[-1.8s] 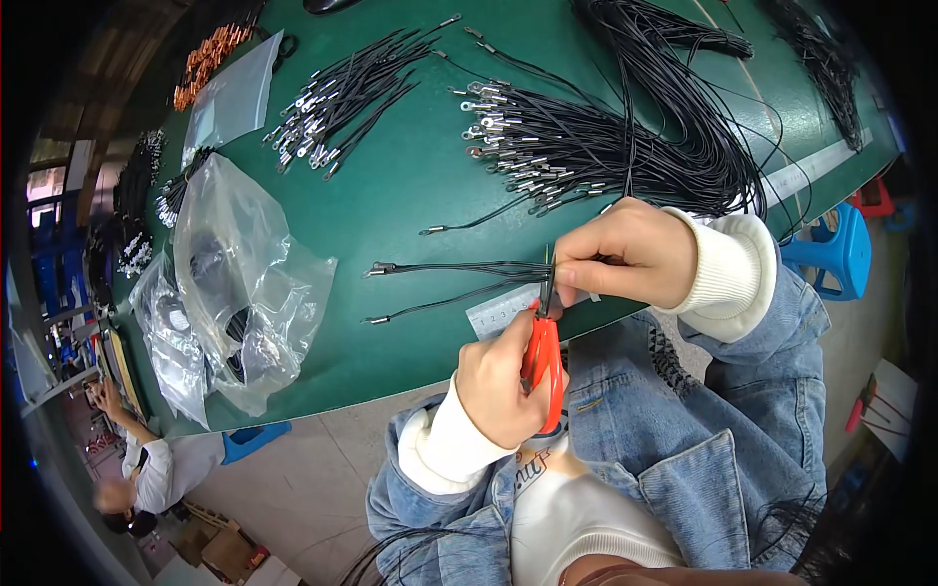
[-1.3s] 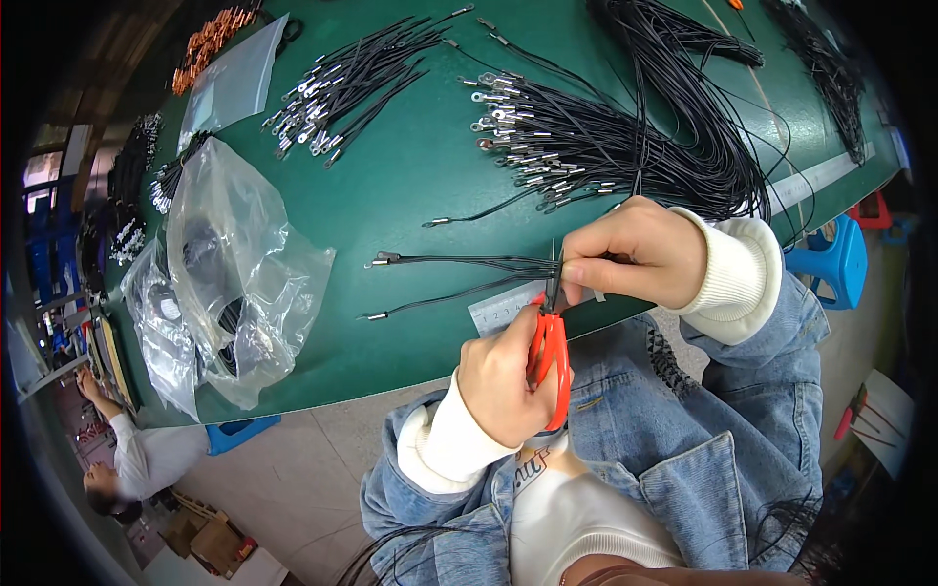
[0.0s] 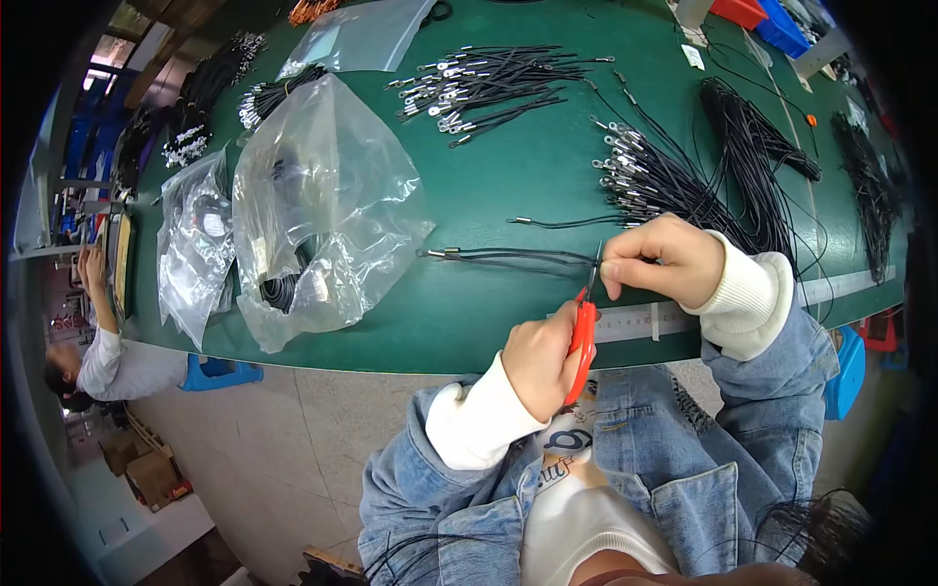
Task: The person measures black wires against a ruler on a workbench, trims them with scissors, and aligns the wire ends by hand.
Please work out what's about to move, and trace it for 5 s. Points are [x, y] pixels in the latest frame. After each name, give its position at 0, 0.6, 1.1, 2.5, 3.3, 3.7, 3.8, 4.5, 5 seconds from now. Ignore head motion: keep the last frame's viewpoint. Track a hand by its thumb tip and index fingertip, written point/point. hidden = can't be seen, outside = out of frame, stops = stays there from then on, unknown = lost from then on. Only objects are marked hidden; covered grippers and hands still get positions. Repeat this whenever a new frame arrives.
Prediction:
red-handled scissors: [583, 330] [558, 315] [462, 256] [505, 123] [480, 200] stops
small bunch of black wires: [554, 258] [559, 223] [645, 328] [658, 313] [717, 307] hidden hidden hidden hidden
small bunch of black wires: hidden hidden hidden hidden hidden hidden hidden [667, 134] [625, 253]
left hand: [583, 330]/[587, 317] [575, 320]/[580, 319] [464, 284]/[454, 252] [490, 141]/[481, 130] [515, 291]/[509, 266] [523, 331]/[522, 306] [529, 333]/[530, 308] [559, 329]/[563, 305] [652, 278]/[651, 251]
right hand: [613, 274]/[621, 294] [590, 250]/[607, 272] [660, 329]/[661, 340] [668, 293]/[671, 307] [723, 303]/[721, 304] [737, 232]/[729, 226] [707, 177]/[710, 172] [709, 176]/[692, 169] [679, 254]/[678, 257]

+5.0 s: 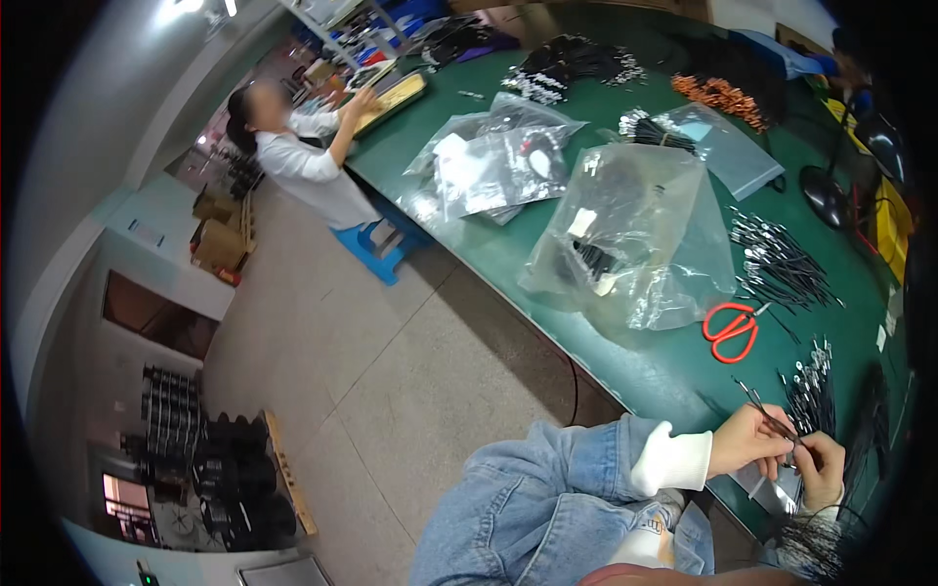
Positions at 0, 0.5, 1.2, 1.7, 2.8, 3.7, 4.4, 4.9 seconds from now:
small bunch of black wires: [777, 425] [790, 440] [788, 463] [783, 471] [768, 487] stops
left hand: [784, 447]/[791, 433] [780, 440]/[782, 434] [775, 460]/[778, 455] [771, 471]/[775, 466] [759, 493]/[764, 487] [760, 493]/[760, 489] [766, 476]/[764, 478] [766, 478]/[773, 482]
right hand: [799, 449]/[797, 452] [813, 467]/[811, 473] [802, 489]/[805, 481] [787, 482]/[780, 484] [764, 495]/[768, 495] [767, 494]/[764, 502] [773, 486]/[771, 492] [775, 491]/[773, 500]

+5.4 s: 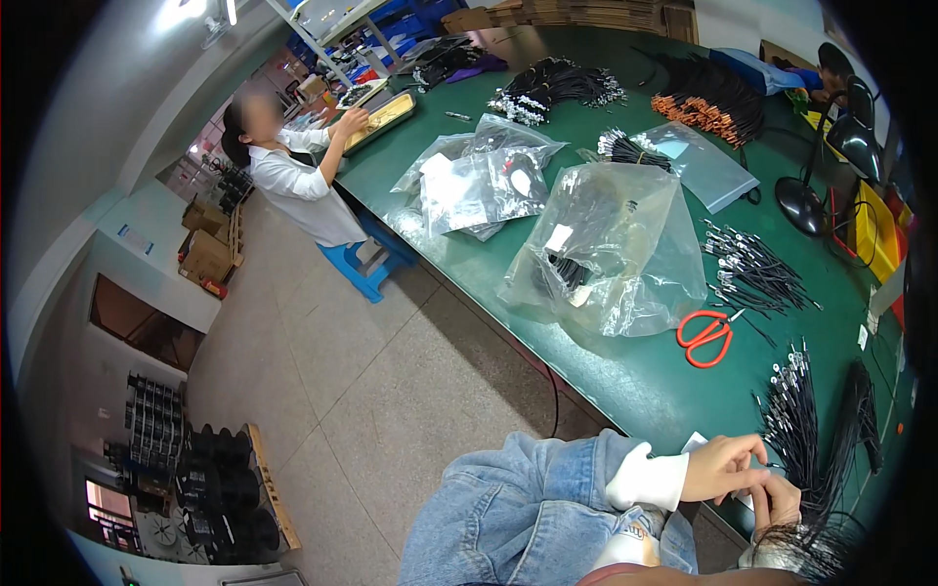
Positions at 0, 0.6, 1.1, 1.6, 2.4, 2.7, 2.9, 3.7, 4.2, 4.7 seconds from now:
small bunch of black wires: [768, 467] [756, 474] [741, 459] [716, 468] [685, 448] [684, 446] [682, 449] [694, 454] stops
left hand: [759, 474]/[758, 466] [756, 476]/[755, 470] [733, 455]/[744, 443] [704, 456]/[708, 452] [660, 442]/[677, 438] [661, 442]/[675, 440] [661, 443]/[675, 442] [677, 457]/[682, 449] [681, 455]/[682, 447] unknown
right hand: [752, 484]/[751, 489] [733, 493]/[734, 490] [749, 471]/[746, 474] [729, 487]/[728, 490] [698, 464]/[701, 472] [698, 457]/[703, 472] [692, 464]/[700, 477] [699, 463]/[704, 475] stops

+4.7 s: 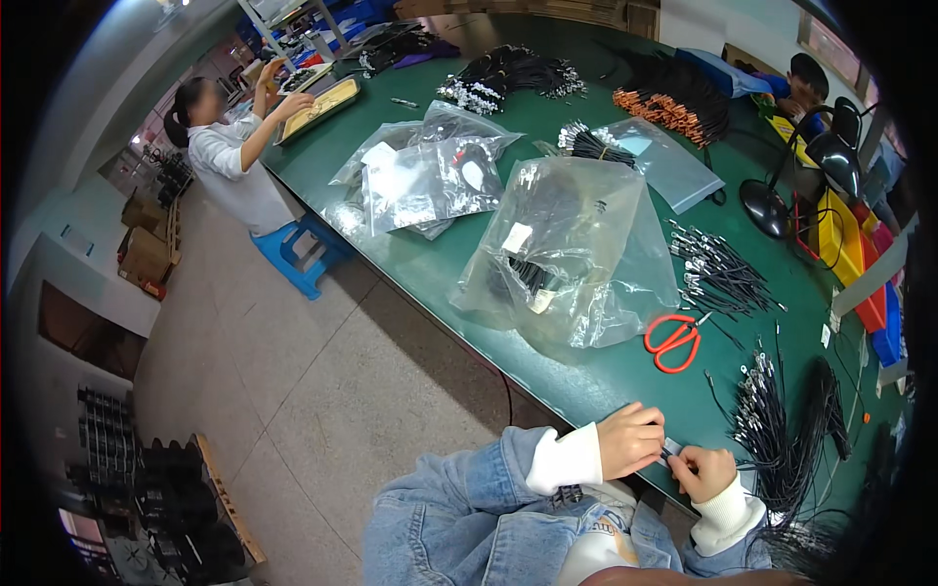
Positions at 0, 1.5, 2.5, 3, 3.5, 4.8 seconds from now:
small bunch of black wires: [667, 454] [646, 443] [657, 448] stops
right hand: [672, 460]/[679, 475] [647, 442]/[654, 443] stops

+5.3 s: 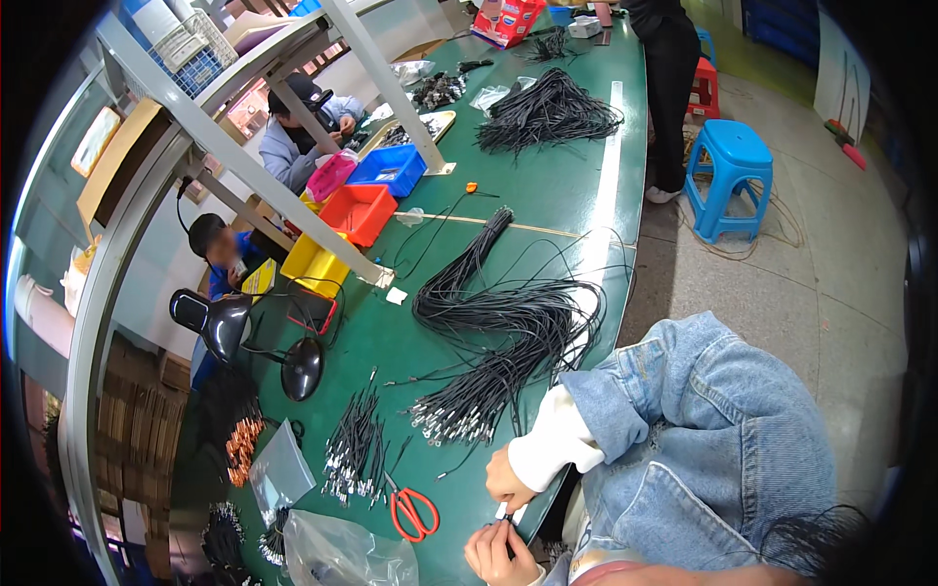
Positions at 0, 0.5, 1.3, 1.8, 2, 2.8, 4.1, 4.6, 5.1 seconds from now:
small bunch of black wires: [507, 517] [500, 517] [490, 509] [502, 510] [494, 507] [473, 467] stops
left hand: [508, 529]/[504, 524] [502, 529]/[497, 522] outside unknown
right hand: [515, 508]/[520, 490] [511, 511]/[508, 498] [511, 496]/[499, 493] [518, 491]/[505, 489] [511, 492]/[500, 490] [524, 504]/[508, 507] unknown

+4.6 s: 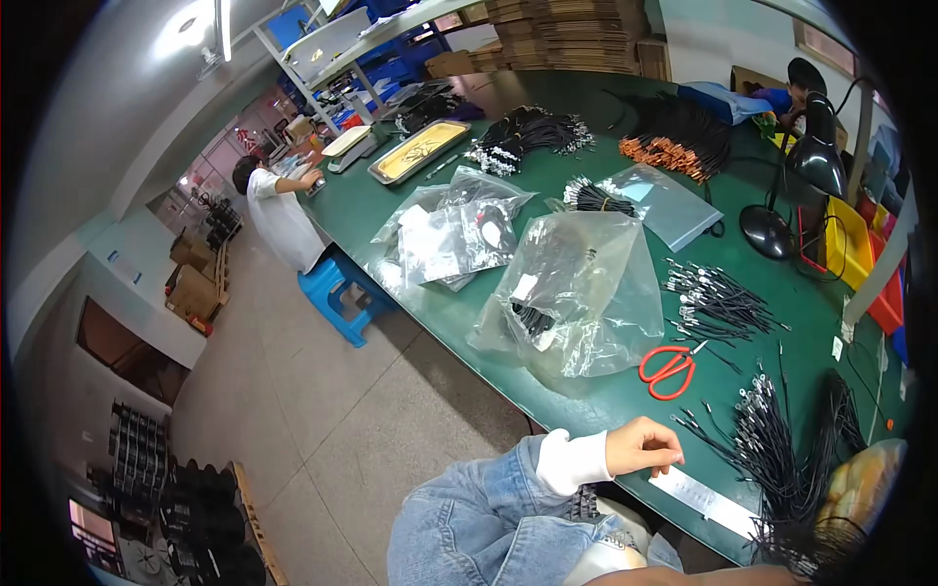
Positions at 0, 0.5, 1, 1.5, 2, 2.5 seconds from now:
left hand: [676, 458]/[677, 464] [665, 458]/[669, 464] [653, 449]/[655, 454] [655, 451]/[656, 457] [650, 426]/[650, 431] [659, 424]/[661, 431]

